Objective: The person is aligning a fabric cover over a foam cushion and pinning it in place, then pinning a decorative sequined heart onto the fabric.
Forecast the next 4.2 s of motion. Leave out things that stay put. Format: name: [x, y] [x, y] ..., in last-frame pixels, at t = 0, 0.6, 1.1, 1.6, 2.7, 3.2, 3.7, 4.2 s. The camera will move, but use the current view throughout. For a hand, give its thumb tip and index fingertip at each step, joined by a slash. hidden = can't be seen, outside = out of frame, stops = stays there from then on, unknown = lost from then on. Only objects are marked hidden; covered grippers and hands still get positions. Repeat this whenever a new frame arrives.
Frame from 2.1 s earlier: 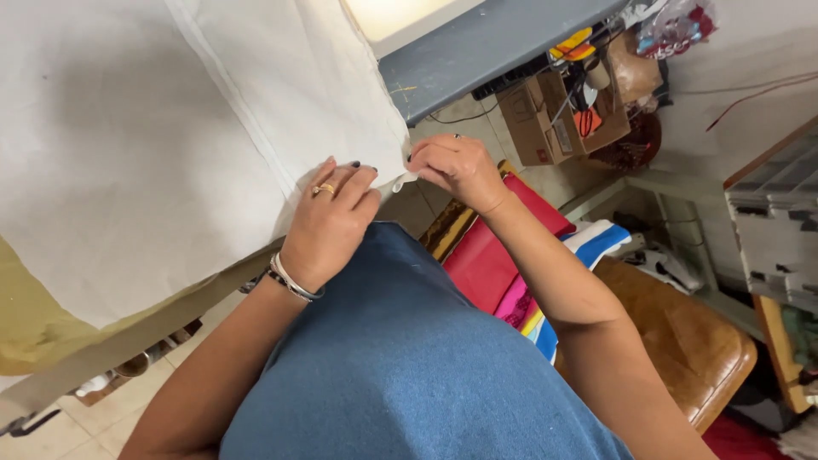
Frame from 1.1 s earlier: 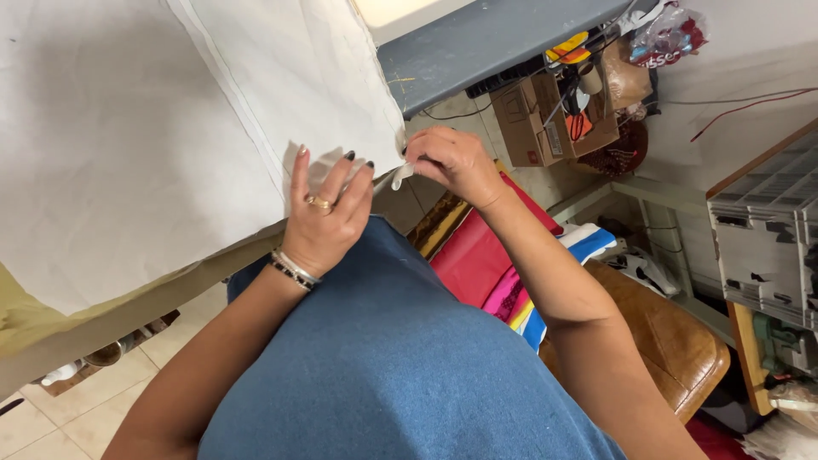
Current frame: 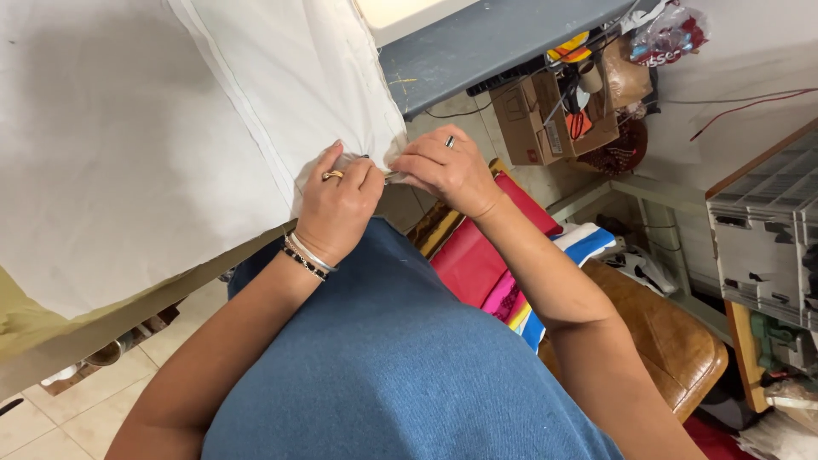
white fabric cover: [185, 134] [187, 131] [190, 126] [188, 105] [195, 66] [249, 54] [243, 45] [236, 44]
left hand: [369, 167]/[370, 177] [377, 166]/[380, 167] [396, 164]/[395, 171] [411, 166]/[406, 170] [420, 170]/[412, 154] [419, 157]/[411, 161] [418, 159]/[421, 154] [413, 163]/[415, 151]
right hand: [394, 176]/[398, 166] [406, 188]/[426, 125] [434, 165]/[425, 167] [429, 159]/[430, 159] [429, 175]/[429, 170] [439, 185]/[433, 178] [426, 166]/[428, 167] [418, 167]/[436, 160]

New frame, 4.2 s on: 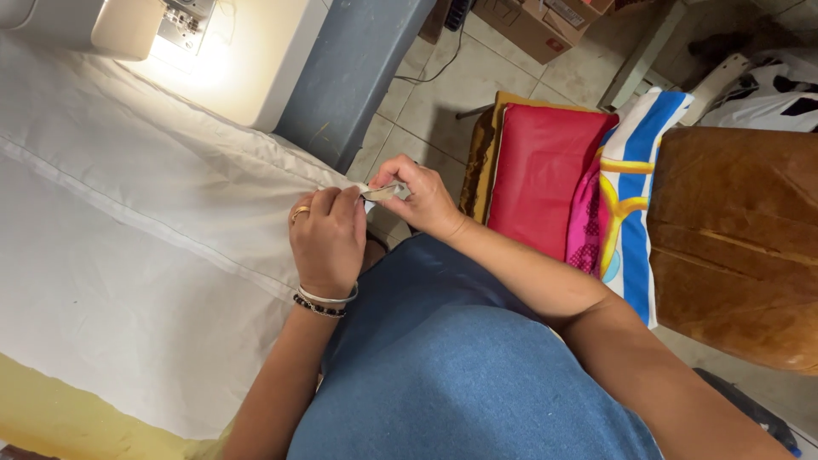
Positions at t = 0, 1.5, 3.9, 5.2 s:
white fabric cover: [147, 230] [139, 257] [123, 245] [72, 224]
right hand: [369, 197]/[377, 184] [362, 195]/[359, 192] outside outside

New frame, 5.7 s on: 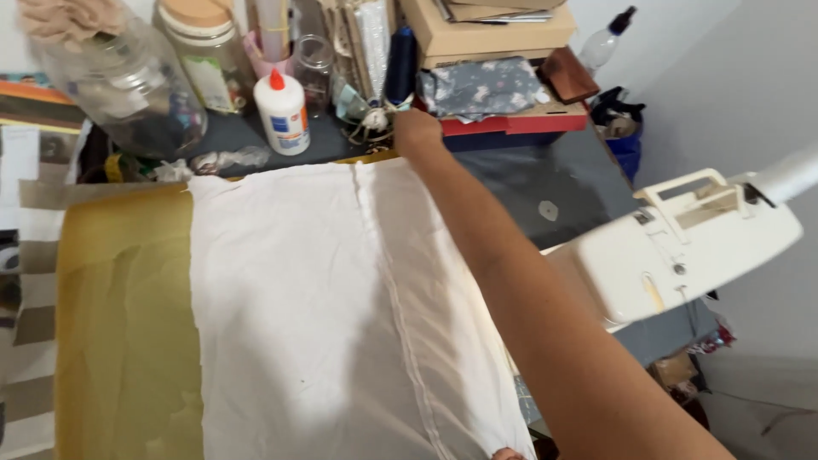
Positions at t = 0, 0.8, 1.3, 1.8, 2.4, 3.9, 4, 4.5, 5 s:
white fabric cover: [344, 322] [358, 345] [355, 340] [361, 355] [343, 401] [414, 418] [415, 419] [412, 422] [417, 427]
sequined heart pincushion: [376, 130] [382, 121] [310, 427] stops
right hand: [399, 133]/[401, 134] [393, 136]/[394, 102] [306, 444]/[308, 361] [341, 444]/[323, 447] [469, 452]/[468, 447] outside outside outside outside

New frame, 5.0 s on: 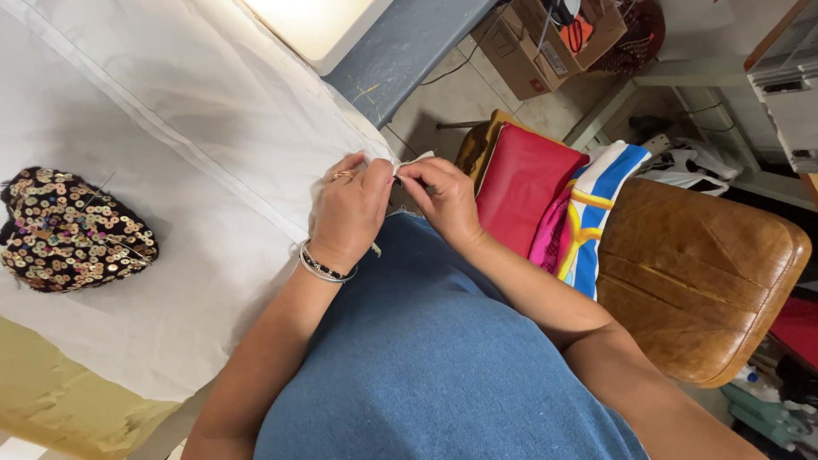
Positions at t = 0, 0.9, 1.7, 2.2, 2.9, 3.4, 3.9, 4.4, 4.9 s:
left hand: [391, 171]/[384, 178] [394, 186]/[382, 169] [393, 179]/[387, 168] [393, 179]/[389, 169] [407, 188]/[398, 172] [391, 172]/[386, 175] [388, 176]/[387, 177] stops
right hand: [400, 178]/[397, 172] [401, 169]/[404, 167] [414, 185]/[420, 184] [416, 188]/[421, 187] [415, 182]/[421, 181] [416, 189]/[423, 187] [435, 156]/[424, 153] [397, 160]/[403, 158] [416, 160]/[409, 157]

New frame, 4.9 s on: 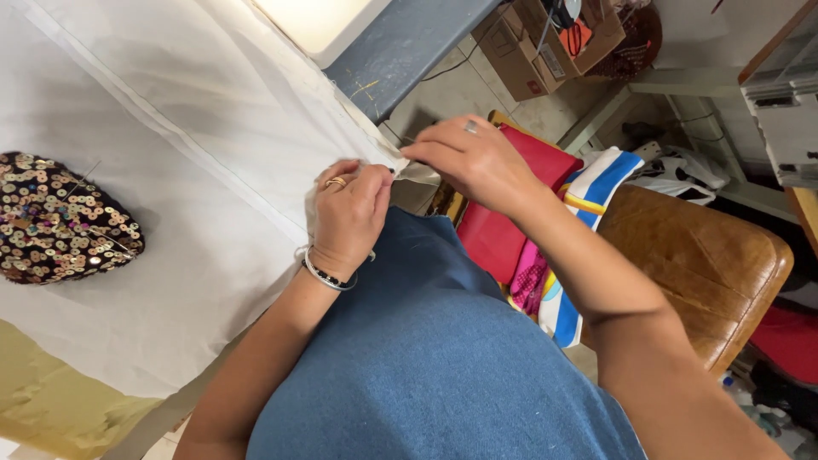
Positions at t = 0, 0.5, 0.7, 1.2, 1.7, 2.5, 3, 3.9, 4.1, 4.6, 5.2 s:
white fabric cover: [173, 172] [179, 173] [177, 176] [177, 176] [175, 177] [168, 177] [161, 229] [171, 255] [171, 255] [159, 261] [154, 259]
left hand: [385, 175]/[384, 180] [386, 175]/[385, 177] [386, 174]/[385, 177] [388, 176]/[384, 180] [387, 176]/[379, 175] [375, 189]/[377, 174] [317, 292]/[338, 264] [302, 271]/[308, 264] [301, 278]/[310, 275] [276, 304]/[284, 292] [251, 285]/[260, 289]
right hand: [417, 159]/[411, 156] [418, 191]/[414, 183] [414, 186]/[413, 178] [407, 188]/[408, 184] [402, 173]/[403, 174] [389, 177]/[398, 169] [347, 229]/[340, 215] [324, 235]/[308, 238] [306, 255]/[288, 254] [283, 270]/[278, 264] [288, 284]/[285, 270]

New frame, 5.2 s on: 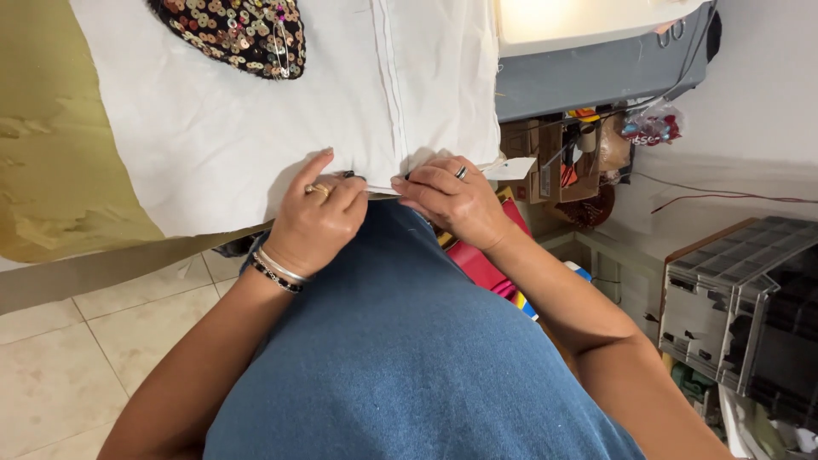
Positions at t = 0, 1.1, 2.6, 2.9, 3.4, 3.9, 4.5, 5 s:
white fabric cover: [300, 102] [300, 97] [300, 100] [301, 99] [300, 93] [297, 75] outside [306, 62]
left hand: [363, 181]/[361, 190] [285, 211]/[293, 214] [285, 204]/[287, 213] [282, 204]/[286, 214] [316, 200]/[323, 196] [311, 194]/[319, 196] [320, 204]/[323, 202] [318, 198]/[319, 200]
right hand: [397, 199]/[398, 186] [397, 187]/[385, 187] [333, 222]/[328, 201] [328, 204]/[331, 197] [328, 204]/[340, 198] [328, 206]/[338, 201] [254, 54]/[237, 46] [277, 107]/[281, 105]

